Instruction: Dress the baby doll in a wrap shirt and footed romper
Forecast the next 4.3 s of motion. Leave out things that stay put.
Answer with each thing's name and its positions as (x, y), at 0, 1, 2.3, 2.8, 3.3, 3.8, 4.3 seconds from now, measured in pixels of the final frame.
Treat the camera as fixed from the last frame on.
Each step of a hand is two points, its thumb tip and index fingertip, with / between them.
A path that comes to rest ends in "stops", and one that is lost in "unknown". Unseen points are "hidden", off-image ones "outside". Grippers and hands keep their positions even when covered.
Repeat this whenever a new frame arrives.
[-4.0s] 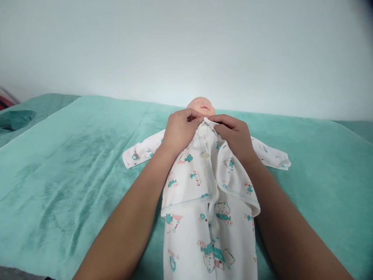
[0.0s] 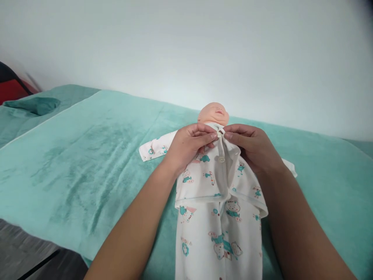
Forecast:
white printed baby shirt: (217, 166) (218, 167) (216, 166) (216, 167) (212, 171) (216, 171) (216, 171)
left hand: (220, 136)/(215, 137) (219, 139)/(214, 138) (217, 140)/(209, 135) (215, 139)/(209, 138) (220, 161)/(217, 162) (222, 156)/(218, 162) (222, 157)/(218, 164)
right hand: (222, 135)/(223, 133) (216, 148)/(218, 137) (217, 137)/(221, 138) (221, 140)/(236, 156) (219, 153)/(229, 161) (226, 146)/(231, 161) (216, 167)/(226, 160)

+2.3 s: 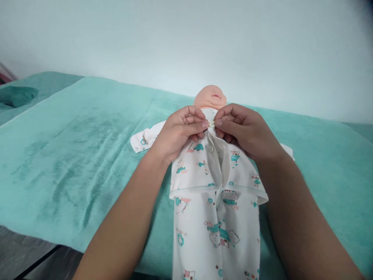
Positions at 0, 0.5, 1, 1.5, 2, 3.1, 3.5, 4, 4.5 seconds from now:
white printed baby shirt: (211, 154) (211, 154) (206, 160) (210, 159) (211, 160) (211, 161) (210, 160) (209, 158) (213, 153)
left hand: (212, 126)/(203, 121) (210, 124)/(204, 123) (216, 148)/(213, 150) (218, 142)/(214, 149) (218, 143)/(214, 151) (208, 147)/(210, 149) (211, 144)/(213, 147) (192, 156)/(189, 164) (142, 150)/(141, 137)
right hand: (212, 122)/(217, 124) (216, 125)/(233, 142) (215, 138)/(225, 148) (222, 131)/(228, 147) (211, 155)/(223, 147) (211, 151)/(223, 143) (214, 156)/(223, 144) (227, 189)/(238, 192) (281, 173)/(286, 163)

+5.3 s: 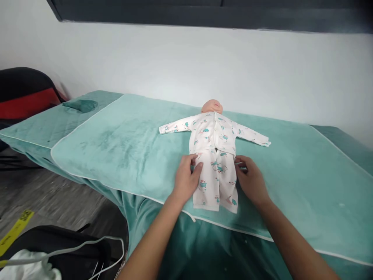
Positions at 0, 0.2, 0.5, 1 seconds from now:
left hand: (200, 165)/(199, 160) (196, 188)/(198, 184) (207, 213)/(204, 199) (203, 208)/(203, 194)
right hand: (236, 165)/(234, 160) (239, 186)/(240, 179) (236, 210)/(235, 204) (243, 223)/(243, 226)

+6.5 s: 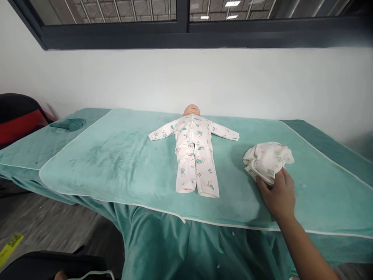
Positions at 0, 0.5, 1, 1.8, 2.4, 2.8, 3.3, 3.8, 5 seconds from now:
white printed baby shirt: (194, 131) (194, 131) (194, 131) (194, 131) (194, 131) (194, 131) (194, 131) (191, 138) (191, 136)
right hand: (258, 178)/(270, 169) (267, 180)/(277, 167) (219, 158)/(220, 147) (206, 159)/(211, 167) (209, 200)/(215, 208) (262, 178)/(277, 165) (216, 142)/(219, 133) (187, 119)/(192, 120) (196, 120)/(195, 115)

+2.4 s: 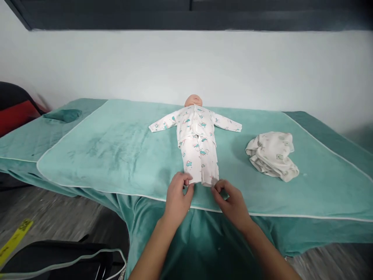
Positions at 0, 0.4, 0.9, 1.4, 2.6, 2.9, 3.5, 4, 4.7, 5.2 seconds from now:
white printed baby shirt: (195, 122) (195, 122) (195, 122) (192, 129) (193, 127) (193, 127) (194, 126) (194, 127) (192, 127) (201, 120)
left hand: (190, 184)/(192, 182) (185, 189)/(187, 186) (179, 125)/(181, 121) (186, 110)/(192, 106) (190, 110)/(194, 110) (192, 111)/(193, 111) (192, 110)/(190, 112) (193, 119)/(194, 118) (192, 119)/(190, 119) (181, 103)/(182, 108)
right hand: (213, 189)/(219, 196) (265, 167)/(281, 154) (220, 132)/(222, 122) (189, 109)/(194, 111) (198, 109)/(197, 105) (196, 111)/(192, 109) (197, 110)/(197, 109) (197, 104)/(195, 111) (192, 112)/(196, 118) (203, 98)/(209, 110)

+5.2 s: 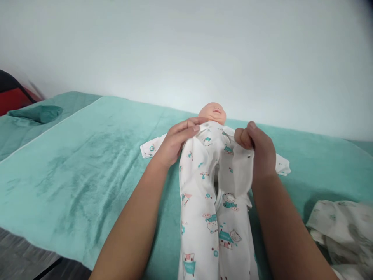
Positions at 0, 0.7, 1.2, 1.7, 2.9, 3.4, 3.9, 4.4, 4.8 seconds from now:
white printed baby shirt: (233, 159) (255, 164) (176, 163) (176, 164) (174, 168) (177, 164) (257, 176) (249, 164) (252, 167)
baby doll: (213, 114) (213, 114) (211, 111) (214, 112) (219, 114) (221, 113) (223, 113) (203, 99) (201, 101)
white printed baby pants: (216, 222) (216, 222) (216, 222) (212, 211) (222, 204) (211, 199) (211, 199) (202, 198) (201, 201)
left hand: (199, 127)/(200, 135) (159, 115)/(165, 119) (172, 132)/(175, 135) (170, 131)/(175, 134) (183, 137)/(183, 131) (181, 135)/(182, 123) (247, 145)/(242, 141) (229, 126)/(227, 115) (226, 125)/(224, 114)
right hand: (248, 123)/(255, 147) (272, 140)/(266, 140) (197, 136)/(191, 127) (188, 136)/(184, 130) (228, 124)/(224, 121) (245, 139)/(240, 134) (254, 140)/(248, 130) (266, 142)/(265, 133) (260, 133)/(259, 131)

